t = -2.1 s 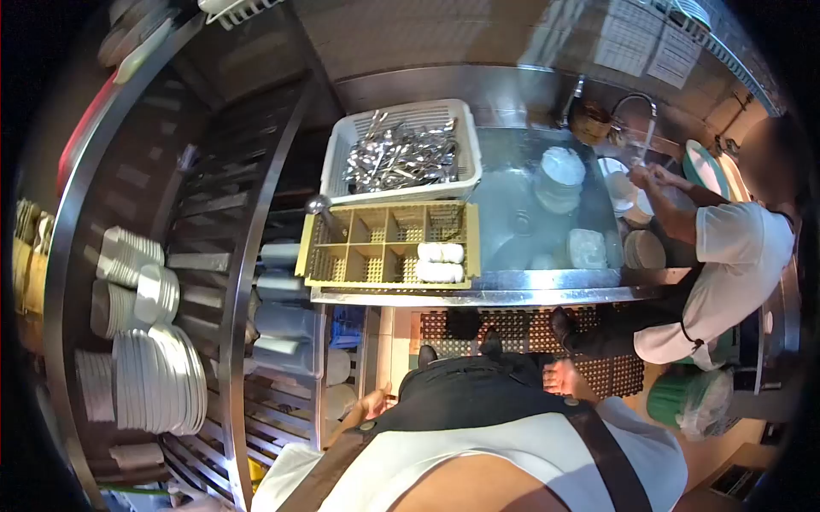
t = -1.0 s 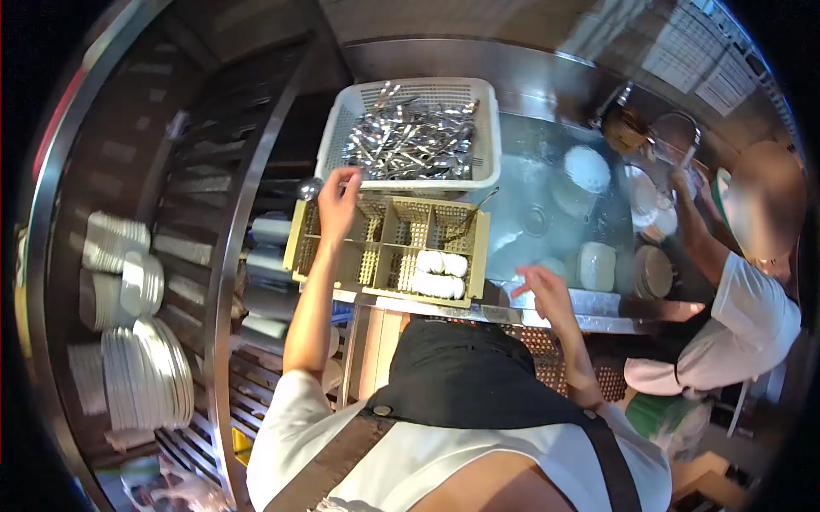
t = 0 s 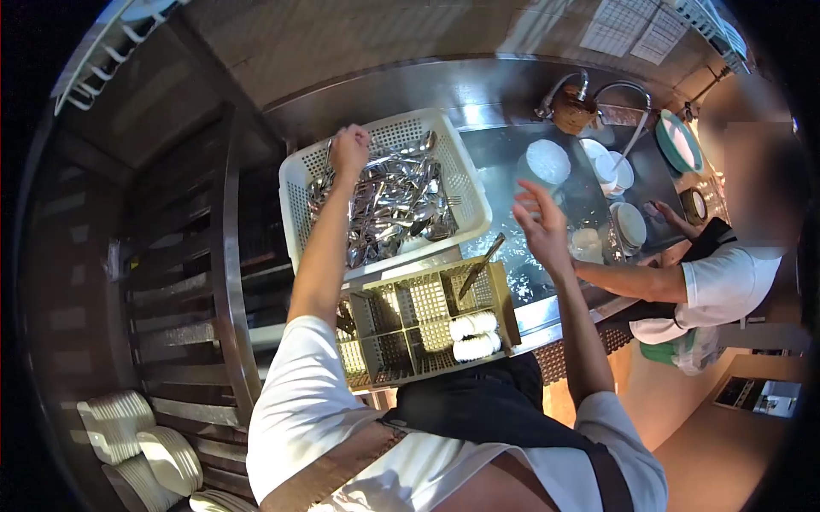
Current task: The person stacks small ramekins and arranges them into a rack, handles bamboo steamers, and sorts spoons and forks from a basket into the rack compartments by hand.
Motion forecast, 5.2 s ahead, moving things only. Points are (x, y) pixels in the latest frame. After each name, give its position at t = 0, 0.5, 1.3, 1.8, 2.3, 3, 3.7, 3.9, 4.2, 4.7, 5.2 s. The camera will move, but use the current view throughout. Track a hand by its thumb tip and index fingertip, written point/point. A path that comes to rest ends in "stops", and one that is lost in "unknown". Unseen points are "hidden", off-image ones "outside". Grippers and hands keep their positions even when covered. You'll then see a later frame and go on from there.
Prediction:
bunch of metal forks: hidden (461, 196) (487, 197) (505, 200) (490, 231) (494, 246) (471, 300) (443, 313) (425, 358) (502, 229) (547, 317)
left hand: (364, 138)/(364, 135) (402, 171)/(408, 167) (417, 157)/(414, 157) (413, 118)/(415, 118) (462, 145)/(463, 149) (399, 219)/(393, 220) (428, 223)/(408, 219) (429, 224)/(418, 222) (423, 224)/(418, 224) (475, 168)/(454, 183) (444, 193)/(445, 192)
right hand: (514, 207)/(521, 181) (450, 161)/(441, 162) (494, 160)/(483, 150) (503, 165)/(502, 160) (498, 174)/(490, 167) (490, 195)/(477, 207) (451, 263)/(451, 253) (423, 281)/(413, 280) (398, 344)/(389, 341) (487, 208)/(486, 175) (559, 284)/(534, 285)

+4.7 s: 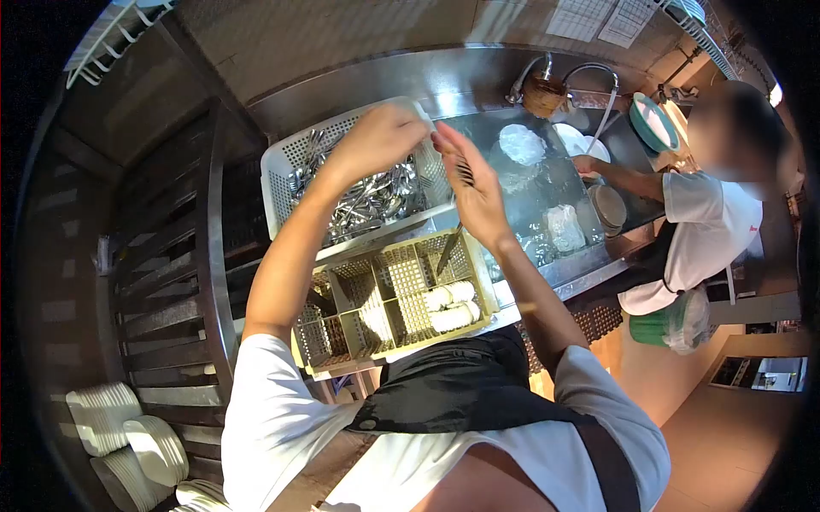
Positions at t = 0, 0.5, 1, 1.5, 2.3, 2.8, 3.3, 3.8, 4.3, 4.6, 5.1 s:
bunch of metal forks: (463, 179) (514, 270) (510, 265) (515, 267) (551, 249) (394, 250) (414, 271) (437, 264) (353, 260) (348, 269) (361, 268)
left hand: (431, 123)/(416, 141) (418, 173)/(419, 173) (417, 178)/(421, 179) (413, 187)/(415, 187) (387, 92)/(384, 87) (375, 210)/(378, 226) (361, 249)/(366, 237) (427, 288)/(414, 265) (366, 343)/(365, 333) (303, 313)/(303, 305) (309, 218)/(303, 212)
right hand: (446, 160)/(444, 132) (524, 229)/(502, 236) (503, 240)/(494, 249) (510, 237)/(502, 255) (579, 205)/(567, 217) (373, 236)/(375, 216) (407, 249)/(401, 221) (432, 222)/(424, 228) (325, 219)/(328, 220) (329, 249)/(335, 238) (375, 269)/(375, 224)

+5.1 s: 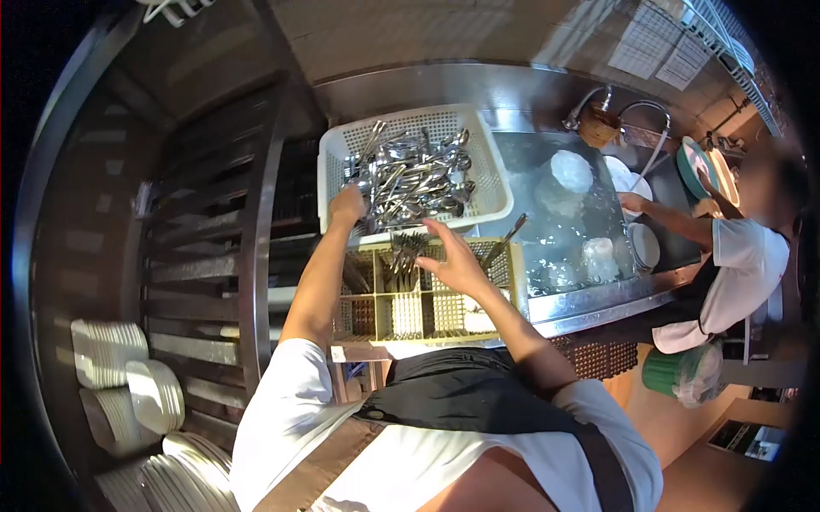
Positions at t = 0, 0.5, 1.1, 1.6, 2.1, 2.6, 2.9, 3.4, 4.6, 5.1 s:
bunch of metal spoons: hidden (403, 122) (476, 274) (486, 249) (442, 185) (476, 266) (482, 256) (441, 193) (444, 284) (447, 286)
left hand: (359, 203)/(354, 197) (396, 103)/(397, 96) (365, 172)/(364, 161) (356, 133)/(358, 133) (430, 116)/(425, 118) (369, 168)/(367, 168) (353, 138)/(352, 138) (410, 106)/(420, 116) (386, 146)/(371, 144) (355, 99)/(357, 101)
right hand: (421, 261)/(428, 219) (410, 131)/(416, 101) (477, 232)/(455, 230) (494, 203)/(470, 204) (423, 156)/(421, 139) (469, 235)/(459, 236) (486, 205)/(479, 226) (422, 173)/(425, 153) (423, 271)/(422, 255) (429, 249)/(430, 259)

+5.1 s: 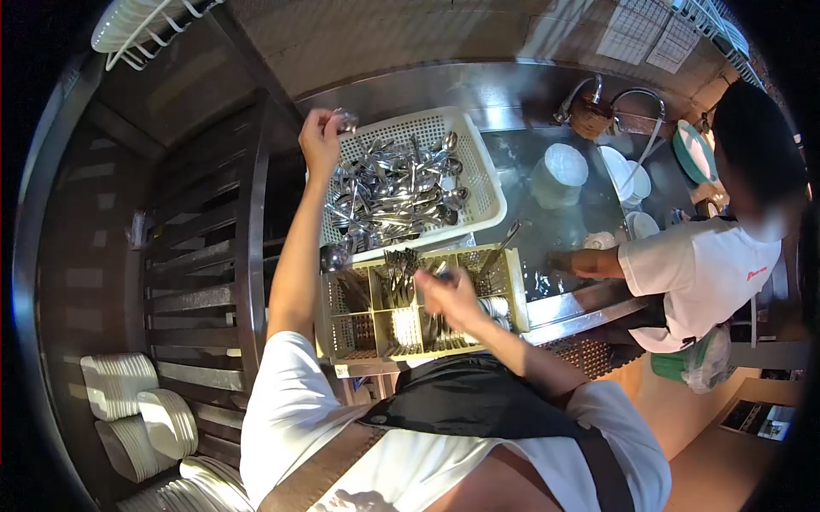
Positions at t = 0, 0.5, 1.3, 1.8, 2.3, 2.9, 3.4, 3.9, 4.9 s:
bunch of metal spoons: (441, 305) (471, 290) (513, 234) (512, 312) (547, 259) (549, 291) (579, 297) (587, 231) (444, 285)
left hand: (334, 116)/(336, 117) (439, 171)/(426, 168) (446, 106)/(451, 100) (461, 198)/(468, 188) (446, 92)/(457, 88) (452, 124)/(445, 124) (447, 144)/(440, 138) (475, 88)/(477, 87) (404, 286)/(427, 264)
right hand: (420, 269)/(422, 277) (465, 252)/(460, 244) (511, 200)/(518, 207) (513, 282)/(501, 273) (555, 230)/(557, 232) (556, 259)/(544, 243) (583, 281)/(575, 271) (581, 206)/(591, 188) (423, 285)/(437, 238)

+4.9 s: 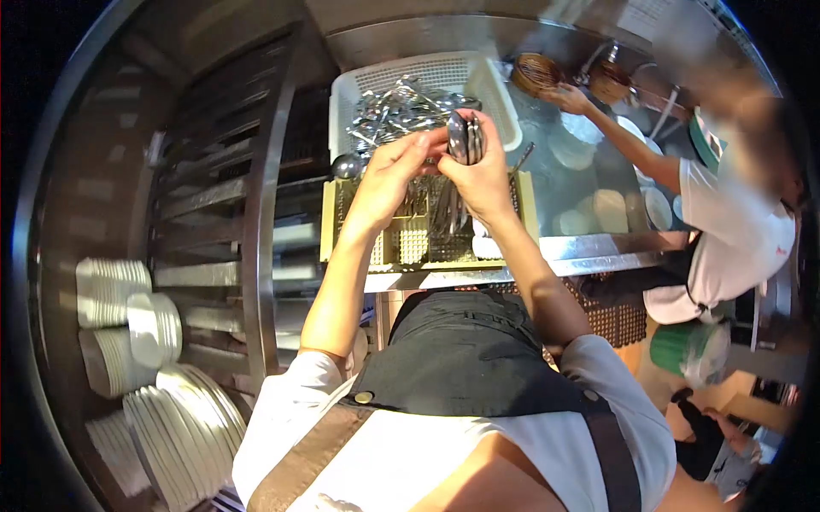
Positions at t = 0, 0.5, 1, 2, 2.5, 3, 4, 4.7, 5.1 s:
bunch of metal spoons: (459, 169) (399, 201) (415, 207) (417, 227) stops
round bamboo steamer: (537, 74) (537, 74) (537, 74) (537, 74) (542, 76) (609, 124) (252, 65) (243, 75) (243, 75)
round bamboo steamer: (610, 82) (610, 82) (610, 82) (610, 82) (610, 82) (610, 82) (610, 82) (628, 77) (589, 111)
left hand: (423, 136)/(445, 132) (421, 244)/(397, 196) (426, 227)/(420, 218) (451, 230)/(419, 199) (396, 207)/(381, 194) (588, 127)/(598, 83) (314, 74)/(305, 59) (333, 206)/(329, 197) (559, 122)/(526, 86)
right hand: (439, 157)/(456, 117) (383, 190)/(392, 164) (397, 215)/(405, 185) (547, 101)/(550, 83) (554, 89)/(558, 85) (665, 149)/(648, 125) (597, 132)/(606, 117) (623, 86)/(625, 88) (597, 145)/(598, 140)

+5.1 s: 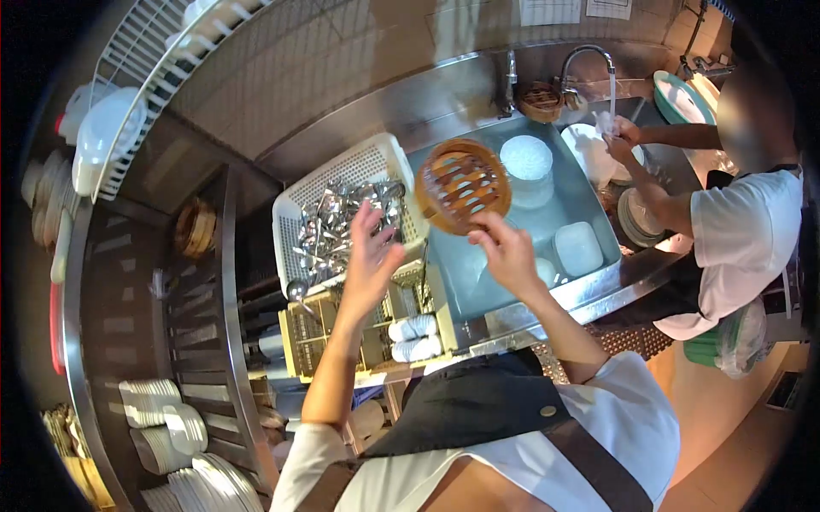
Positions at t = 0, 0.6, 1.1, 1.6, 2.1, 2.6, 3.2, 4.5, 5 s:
round bamboo steamer: (463, 187) (334, 277) (319, 282) (319, 285) (242, 278) (190, 313) (197, 309) stops
round bamboo steamer: (539, 101) (539, 101) (539, 101) (539, 101) (539, 101) (539, 101) (538, 100) (388, 223) (334, 282)
left hand: (394, 246)/(364, 209) (327, 304)/(283, 269) (315, 307)/(274, 277) (286, 314)/(286, 278) (225, 304)/(212, 290) (180, 312)/(182, 312) (210, 352)/(214, 334) (327, 252)/(326, 231) (287, 296)/(262, 239)
right hand: (477, 229)/(479, 221) (373, 241)/(372, 219) (349, 236)/(347, 228) (458, 255)/(462, 251) (547, 146)/(538, 150) (532, 198)/(536, 197) (541, 105)/(550, 92) (430, 255)/(428, 238) (395, 268)/(368, 265)

